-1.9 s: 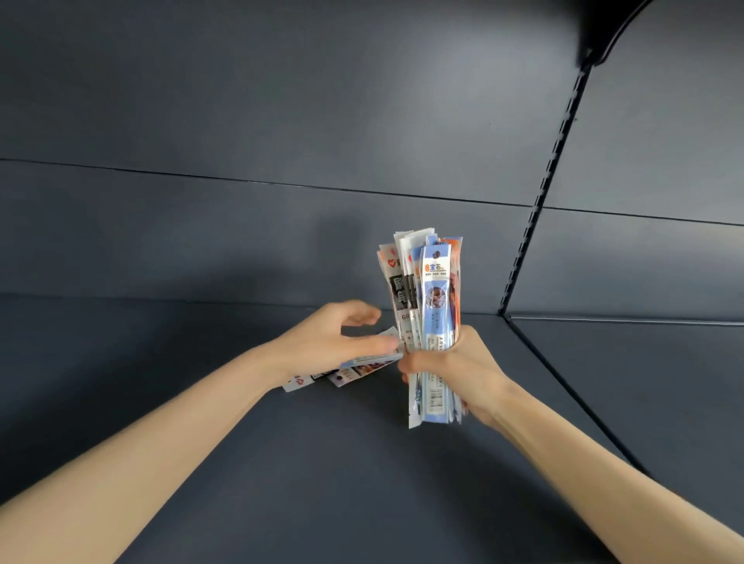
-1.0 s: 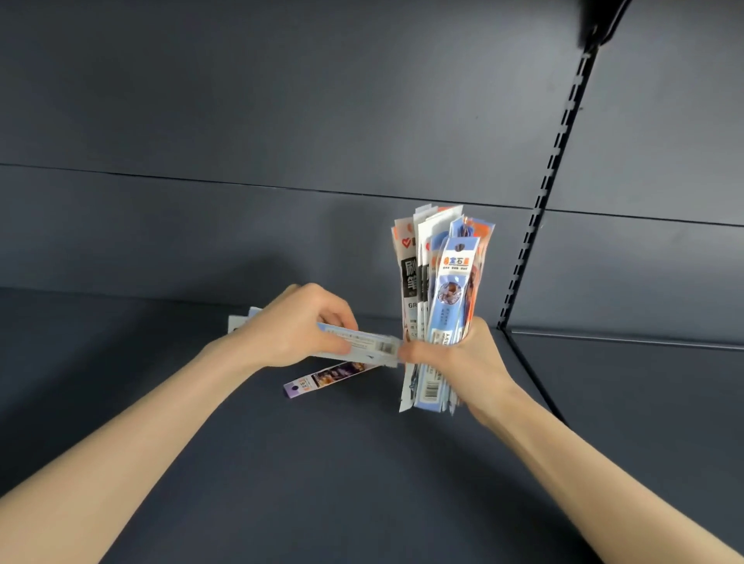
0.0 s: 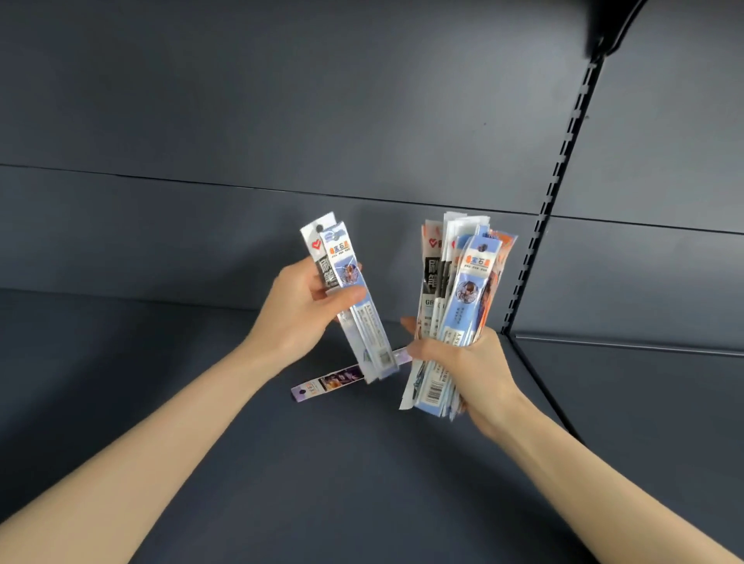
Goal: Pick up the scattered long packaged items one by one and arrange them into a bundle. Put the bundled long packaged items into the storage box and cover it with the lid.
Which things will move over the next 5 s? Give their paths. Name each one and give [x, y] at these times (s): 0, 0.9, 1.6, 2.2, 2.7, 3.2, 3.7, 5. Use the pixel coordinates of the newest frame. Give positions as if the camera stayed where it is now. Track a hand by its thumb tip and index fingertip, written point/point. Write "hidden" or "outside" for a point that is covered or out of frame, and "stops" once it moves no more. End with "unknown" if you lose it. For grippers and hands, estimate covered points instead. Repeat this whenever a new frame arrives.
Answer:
bundle of long pen refill packets: [456, 314] [444, 329] [450, 319] [414, 330] [382, 334] [403, 340] outside outside
pair of blue and white refill packets: [351, 298] [396, 331] [411, 325] [374, 337] hidden hidden hidden hidden
purple refill packet: [346, 377] [346, 377] [352, 361] hidden hidden hidden hidden hidden
left hand: [363, 290]/[363, 277] [399, 314]/[406, 306] [336, 362]/[344, 362] [411, 288]/[422, 285] [415, 334]/[405, 288] [439, 326]/[441, 308] outside outside
right hand: [403, 352]/[407, 324] [399, 366]/[392, 327] [411, 350]/[416, 324] [379, 367]/[379, 342] [340, 392]/[341, 341] [365, 404]/[363, 374] outside outside

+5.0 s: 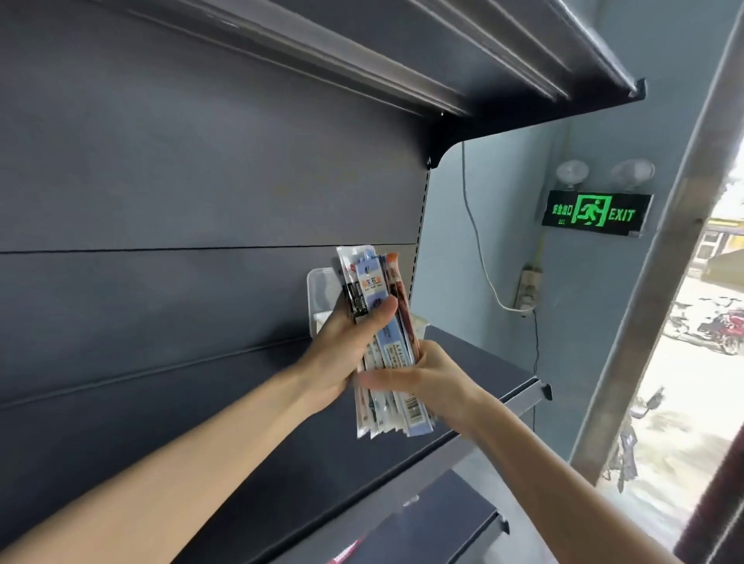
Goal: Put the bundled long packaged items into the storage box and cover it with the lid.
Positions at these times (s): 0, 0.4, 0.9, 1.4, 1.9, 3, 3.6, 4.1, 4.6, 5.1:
bundle of long pen refill packets: [382, 341] [398, 288] [376, 297] [372, 319] [370, 328] stops
clear plastic lid: [329, 298] [329, 298] [329, 298] [329, 298] [329, 298] [329, 298] [329, 298] [376, 278] [382, 315] [381, 317]
left hand: [396, 303]/[394, 283] [419, 271]/[409, 267] [387, 272]/[355, 265] [370, 300]/[352, 296] [362, 316]/[359, 309] [370, 314]/[368, 319] [344, 300]/[316, 292] [346, 267]/[341, 284] [355, 319]/[344, 310] [360, 329]/[343, 315]
right hand: [358, 378]/[358, 364] [403, 320]/[400, 308] [394, 317]/[378, 303] [388, 325]/[373, 309] [382, 305]/[371, 299] [390, 321]/[372, 317] [392, 293]/[391, 282] [413, 265]/[406, 277] [423, 311]/[409, 296] [423, 317]/[409, 304]

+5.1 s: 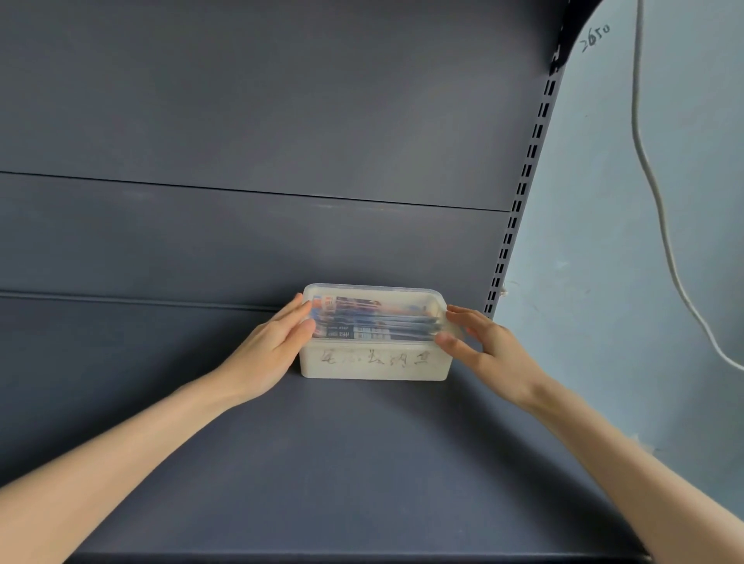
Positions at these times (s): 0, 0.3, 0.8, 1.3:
left hand: [313, 320]/[316, 295] [325, 296]/[318, 289] [353, 296]/[340, 278] [356, 294]/[343, 277]
right hand: [436, 332]/[438, 306] [419, 316]/[440, 306] [405, 323]/[420, 288] [407, 321]/[422, 283]

